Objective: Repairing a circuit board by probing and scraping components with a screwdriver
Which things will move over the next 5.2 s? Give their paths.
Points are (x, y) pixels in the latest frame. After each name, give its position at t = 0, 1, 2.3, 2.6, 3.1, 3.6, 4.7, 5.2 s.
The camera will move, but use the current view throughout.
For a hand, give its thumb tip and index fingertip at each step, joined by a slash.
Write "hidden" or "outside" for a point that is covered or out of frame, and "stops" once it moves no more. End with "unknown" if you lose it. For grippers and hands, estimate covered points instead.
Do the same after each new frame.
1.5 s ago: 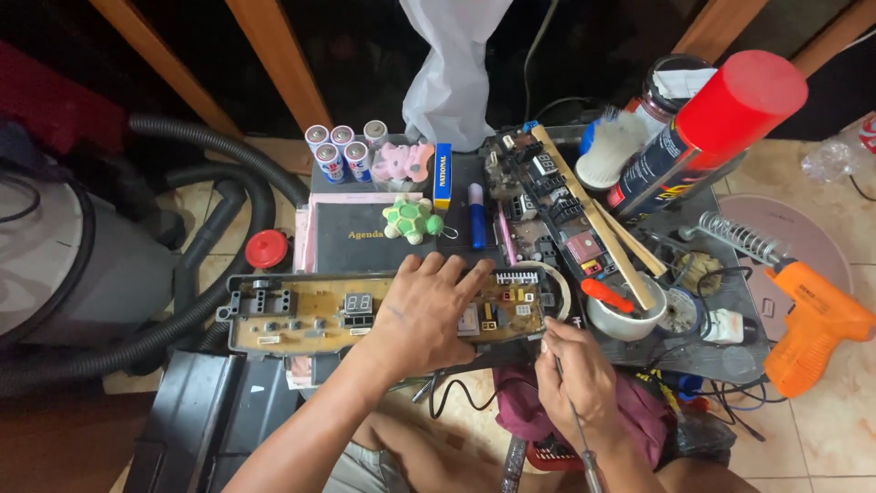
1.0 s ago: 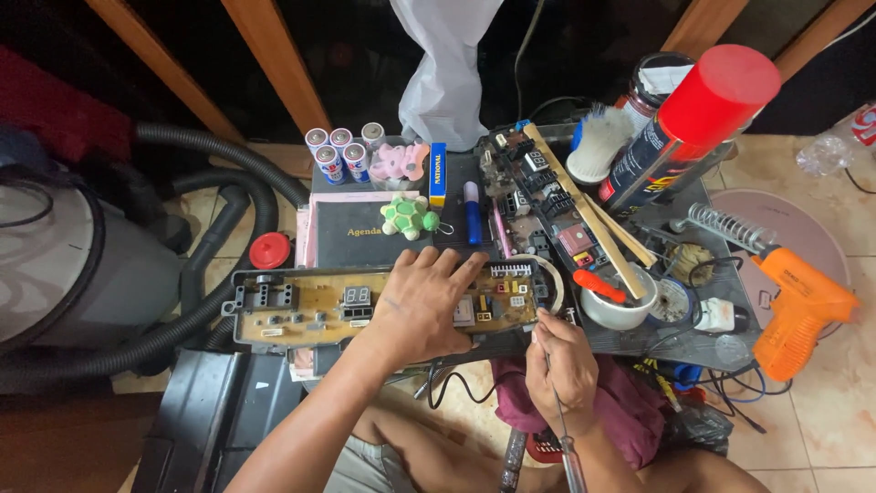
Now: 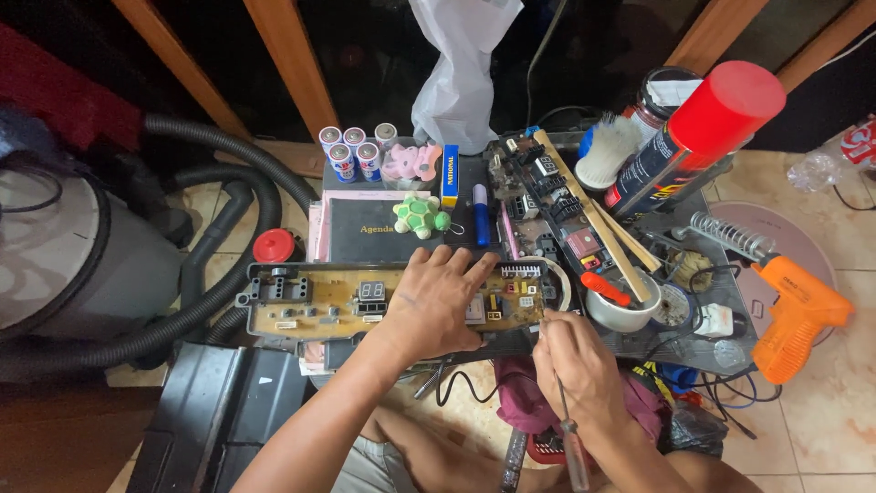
screwdriver with translucent handle: (563, 393) (561, 395) (583, 403) (573, 393) (567, 387) (563, 386) (572, 386) (608, 366)
right hand: (547, 336)/(546, 324) (543, 321)/(543, 322) (549, 335)/(551, 326) (546, 323)/(547, 318) (545, 317)/(546, 311) (543, 315)/(544, 313) (545, 319)/(543, 312) (556, 304)/(554, 301)

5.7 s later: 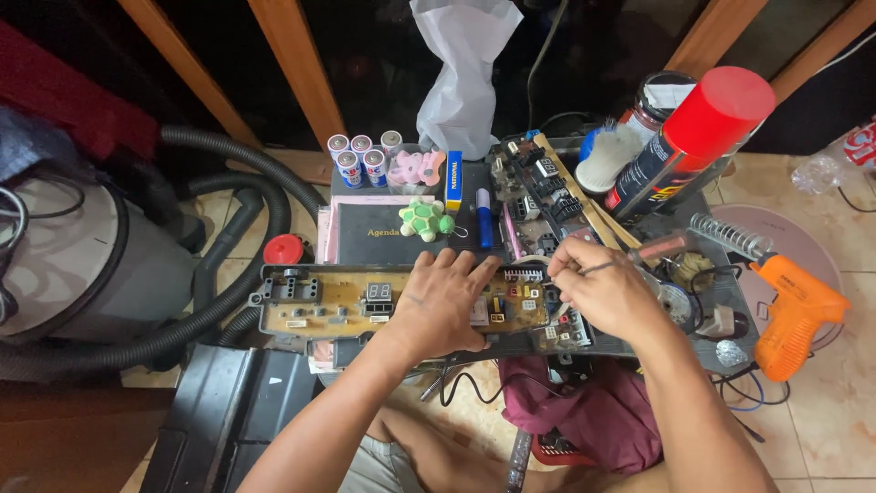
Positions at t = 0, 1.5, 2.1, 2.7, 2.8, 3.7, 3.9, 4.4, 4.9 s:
screwdriver with translucent handle: (616, 262) (582, 208) (580, 200) (640, 280) (639, 289) (618, 293) (640, 296) (621, 296) (653, 312)
right hand: (565, 274)/(556, 281) (548, 253)/(544, 263) (549, 257)/(546, 261) (576, 289)/(562, 282) (573, 288)/(559, 281) (568, 302)/(555, 304) (579, 299)/(566, 299) (568, 300)/(554, 303) (582, 309)/(568, 301)

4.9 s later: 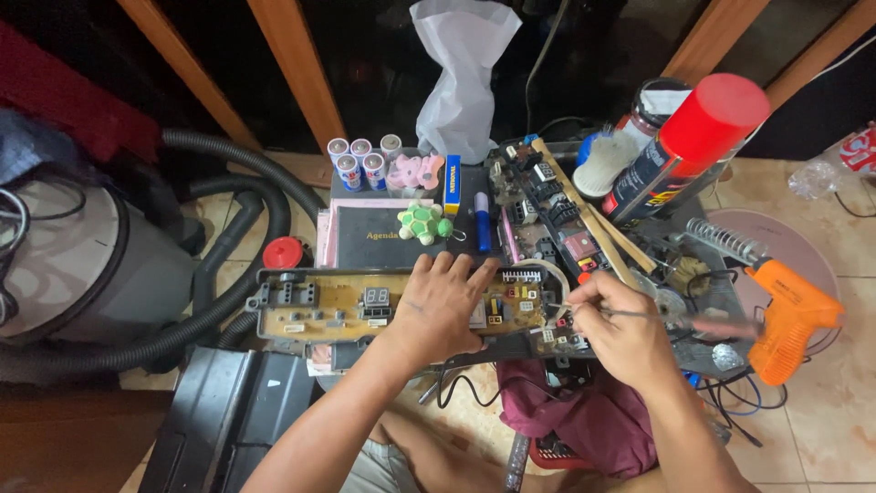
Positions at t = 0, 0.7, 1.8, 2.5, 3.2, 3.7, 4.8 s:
long circuit board in gray plastic housing: (398, 304) (399, 299) (414, 325) (412, 325) stops
screwdriver with translucent handle: (652, 316) (641, 348) (639, 355) (590, 411) (580, 422) (580, 410) (580, 431)
left hand: (475, 347)/(491, 257) (470, 306)/(496, 235) (478, 358)/(499, 272) (467, 365)/(498, 273) (467, 359)/(497, 268) (471, 357)/(499, 270) (470, 365)/(496, 278)
right hand: (581, 313)/(567, 305) (571, 304)/(562, 300) (582, 352)/(569, 345) (557, 367)/(540, 355) (560, 357)/(560, 361) (556, 353)/(555, 354) (558, 364)/(548, 366)

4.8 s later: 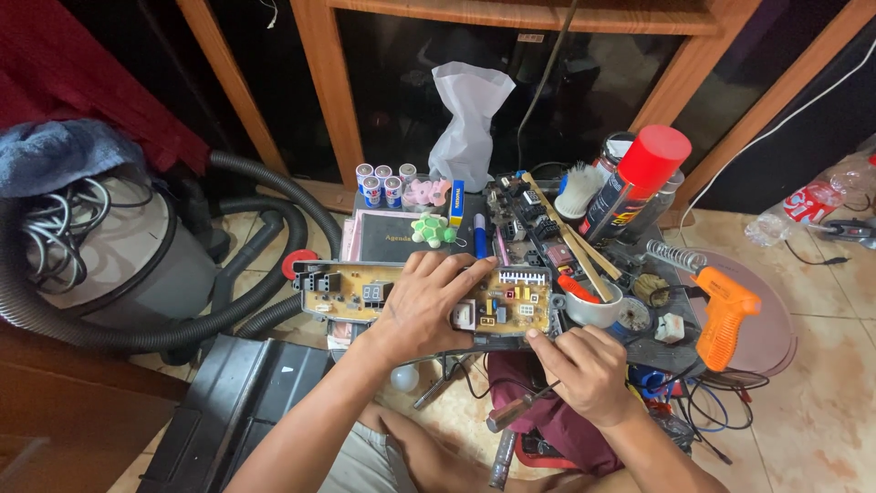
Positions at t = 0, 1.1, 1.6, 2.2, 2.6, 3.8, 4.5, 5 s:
screwdriver with translucent handle: (554, 385) (544, 375) (550, 381) (549, 381) (550, 381) (535, 374) (542, 375) (545, 382)

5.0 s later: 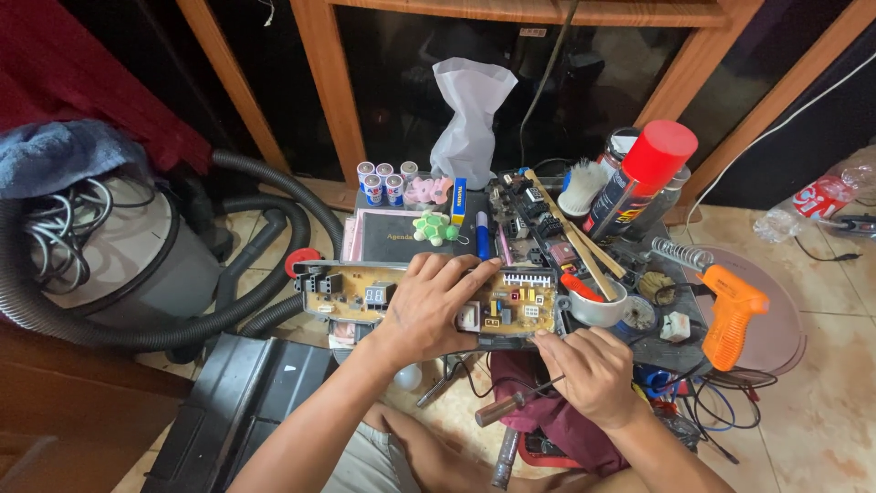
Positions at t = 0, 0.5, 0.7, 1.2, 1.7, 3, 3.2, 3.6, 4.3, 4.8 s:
long circuit board in gray plastic housing: (427, 297) (424, 298) (427, 294) (425, 295) (422, 296) (417, 297) (419, 296) (430, 290) (432, 289) (455, 291)
screwdriver with translucent handle: (547, 383) (545, 383) (571, 375) (639, 374) (607, 380) (630, 359) (650, 340) (631, 358) (622, 363) (635, 347)
left hand: (471, 335)/(497, 258) (471, 333)/(496, 258) (473, 329)/(500, 254) (484, 336)/(506, 258) (484, 338)/(503, 261) (480, 336)/(501, 261) (479, 327)/(504, 258) (493, 290)/(517, 247) (497, 275)/(455, 270) (498, 254)/(458, 269)
right hand: (542, 336)/(543, 331) (541, 337)/(541, 332) (553, 333)/(568, 328) (573, 336)/(575, 325) (564, 344)/(567, 332) (563, 343)/(565, 338) (579, 338)/(576, 333) (567, 324)/(557, 315) (567, 324)/(554, 317) (583, 297)/(567, 284)

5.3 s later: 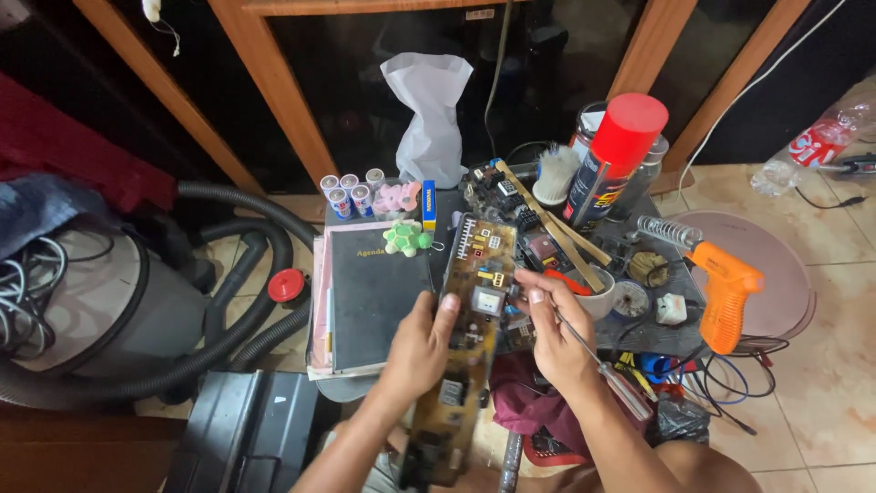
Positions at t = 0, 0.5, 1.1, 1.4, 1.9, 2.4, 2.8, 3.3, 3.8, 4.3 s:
long circuit board in gray plastic housing: (464, 345) (483, 348) (484, 341) (478, 344) (473, 348) (453, 361) stops
screwdriver with translucent handle: (586, 346) (575, 363) (564, 352) (555, 368) (555, 365) (532, 367) (547, 366) (542, 375) (519, 374) (515, 379)
left hand: (455, 300)/(448, 319) (470, 282)/(472, 295) (462, 269)/(470, 278) (458, 272)/(468, 270) (457, 276)/(460, 268) (445, 292)/(435, 297) (469, 290)/(447, 296) (460, 298)/(452, 307) stops
right hand: (535, 293)/(520, 272) (527, 305)/(513, 285) (525, 298)/(511, 276) (520, 306)/(509, 288) (523, 306)/(510, 291) (501, 322)/(492, 302) (517, 329)/(509, 308) (515, 331)/(508, 313) (503, 327)/(497, 312) (499, 330)/(494, 311)

